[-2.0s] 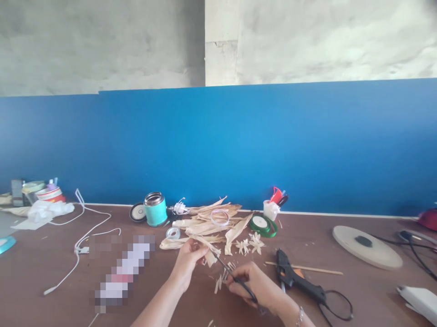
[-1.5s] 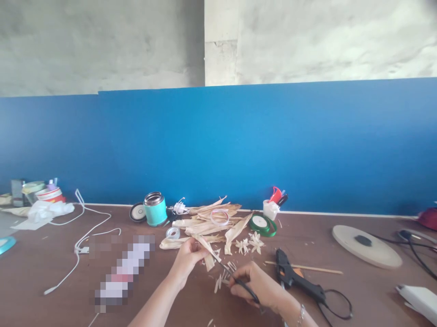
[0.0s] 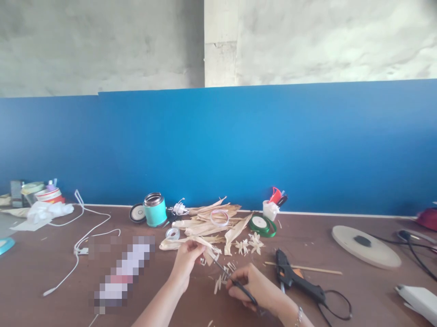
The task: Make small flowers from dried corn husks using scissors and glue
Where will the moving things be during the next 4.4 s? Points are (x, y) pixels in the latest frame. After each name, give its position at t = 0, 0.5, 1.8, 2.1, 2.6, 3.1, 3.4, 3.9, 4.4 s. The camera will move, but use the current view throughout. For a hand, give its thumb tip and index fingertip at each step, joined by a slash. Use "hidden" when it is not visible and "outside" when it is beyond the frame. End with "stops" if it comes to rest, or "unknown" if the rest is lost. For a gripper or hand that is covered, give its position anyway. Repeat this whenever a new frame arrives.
black-handled scissors: (234, 280) (233, 278) (237, 281) (238, 280) (237, 281) (238, 283) (239, 281) (244, 277) (245, 277)
fringed corn husk: (205, 243) (204, 244) (205, 248) (210, 253) (211, 255) (213, 257) (205, 249) (200, 244) (194, 243)
left hand: (206, 246)/(204, 248) (206, 246)/(204, 247) (208, 249)/(206, 246) (207, 247)/(206, 246) (208, 248)/(207, 246) (209, 251)/(208, 250) (201, 243)/(199, 241) (204, 246)/(199, 245) (198, 240)/(195, 247)
right hand: (232, 293)/(229, 293) (232, 292)/(230, 292) (229, 290)/(228, 289) (230, 289)/(228, 288) (231, 288)/(229, 291) (231, 288)/(229, 290) (229, 288)/(230, 286) (235, 277)/(238, 269) (233, 275)/(240, 267)

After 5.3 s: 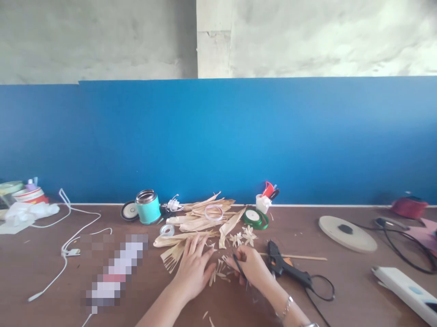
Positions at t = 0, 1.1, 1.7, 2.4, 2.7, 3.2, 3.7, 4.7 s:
black-handled scissors: (239, 266) (231, 257) (224, 253) stops
left hand: (213, 263)/(217, 253) (215, 276)/(218, 278) (221, 284)/(224, 281) (223, 281)/(218, 281) (207, 270)/(214, 276) (213, 270)/(220, 269) (178, 234)/(162, 221) (208, 259)/(212, 253)
right hand: (226, 260)/(238, 263) (238, 272)/(239, 264) (237, 271)/(234, 261) (237, 269)/(233, 265) (237, 267)/(232, 264) (239, 266)/(232, 263) (239, 265)/(231, 261) (233, 263)/(227, 267)

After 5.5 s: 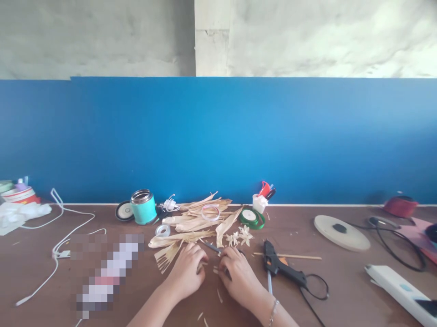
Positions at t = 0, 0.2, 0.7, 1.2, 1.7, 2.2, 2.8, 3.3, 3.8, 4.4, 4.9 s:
left hand: (198, 269)/(207, 266) (204, 266)/(208, 264) (214, 274)/(214, 267) (206, 262)/(209, 267) (212, 257)/(212, 266) (210, 263)/(213, 268) (209, 262)/(214, 268) (210, 259)/(214, 262) (209, 262)/(213, 266) (209, 259)/(213, 263) (202, 249)/(204, 256)
right hand: (225, 270)/(221, 273) (228, 270)/(221, 268) (224, 262)/(220, 269) (232, 257)/(221, 252) (221, 262)/(217, 267) (222, 263)/(218, 266) (225, 263)/(222, 266) (222, 259)/(218, 263) (222, 260)/(219, 266) (222, 259)/(217, 264) (232, 250)/(230, 257)

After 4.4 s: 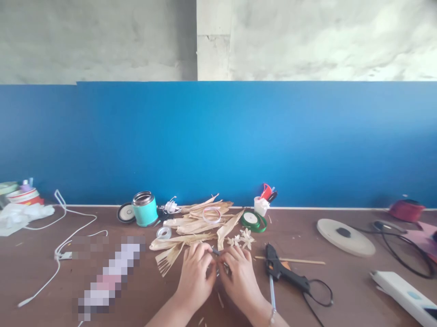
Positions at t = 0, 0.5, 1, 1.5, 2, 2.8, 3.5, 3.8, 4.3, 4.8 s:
small corn husk petal: hidden (201, 273) (206, 262) (208, 265) (214, 266) (213, 267) (218, 267) (216, 265) (217, 265) hidden
left hand: (210, 263)/(215, 267) (203, 253)/(205, 260) (200, 264)/(202, 265) (200, 265)/(203, 269) (208, 266)/(210, 269) (210, 270)/(212, 269) (208, 264)/(210, 272) (209, 261)/(212, 268) (210, 265)/(213, 272) (207, 261)/(212, 256)
right hand: (223, 263)/(219, 268) (234, 254)/(231, 261) (229, 261)/(225, 266) (226, 265)/(220, 266) (224, 266)/(219, 272) (223, 267)/(219, 273) (230, 265)/(228, 269) (225, 266)/(217, 262) (225, 266)/(221, 271) (227, 261)/(223, 267)

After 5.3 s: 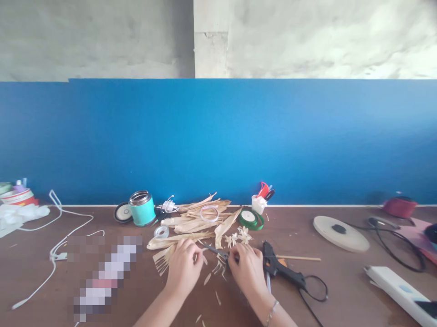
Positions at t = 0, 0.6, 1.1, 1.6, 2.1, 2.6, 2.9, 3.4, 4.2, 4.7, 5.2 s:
left hand: (198, 253)/(201, 261) (199, 258)/(208, 255) (203, 275)/(206, 281) (206, 267)/(209, 270) outside/(222, 321) (206, 252)/(205, 267) (206, 261)/(210, 249) (209, 262)/(212, 267) (201, 255)/(204, 262) (209, 264)/(213, 268) (205, 256)/(208, 252)
right hand: (235, 254)/(231, 260) (217, 275)/(212, 279) (219, 276)/(212, 278) (219, 268)/(215, 270) (226, 258)/(222, 262) (225, 259)/(221, 262) (224, 260)/(220, 264) (220, 263)/(215, 266) (230, 258)/(225, 259) (221, 262)/(217, 267) (224, 256)/(220, 262)

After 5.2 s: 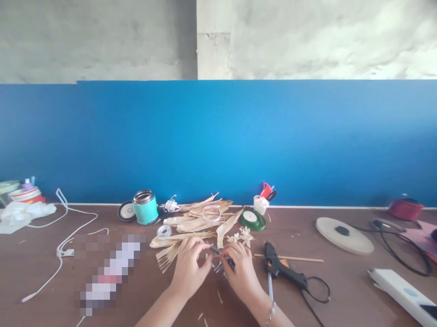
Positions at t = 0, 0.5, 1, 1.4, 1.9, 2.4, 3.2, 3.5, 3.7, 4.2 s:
left hand: (207, 255)/(210, 251) (210, 261)/(214, 267) (201, 252)/(204, 258) (199, 269)/(194, 269) (205, 270)/(206, 272) (202, 273)/(206, 274) (208, 266)/(211, 270) (208, 265)/(213, 272) (209, 263)/(212, 271) (207, 258)/(210, 265)
right hand: (225, 256)/(221, 261) (222, 262)/(219, 265) (230, 256)/(225, 260) (229, 257)/(224, 262) (219, 270)/(211, 267) (220, 267)/(217, 272) (221, 269)/(217, 272) (223, 266)/(220, 271) (224, 265)/(221, 270) (224, 261)/(217, 260)

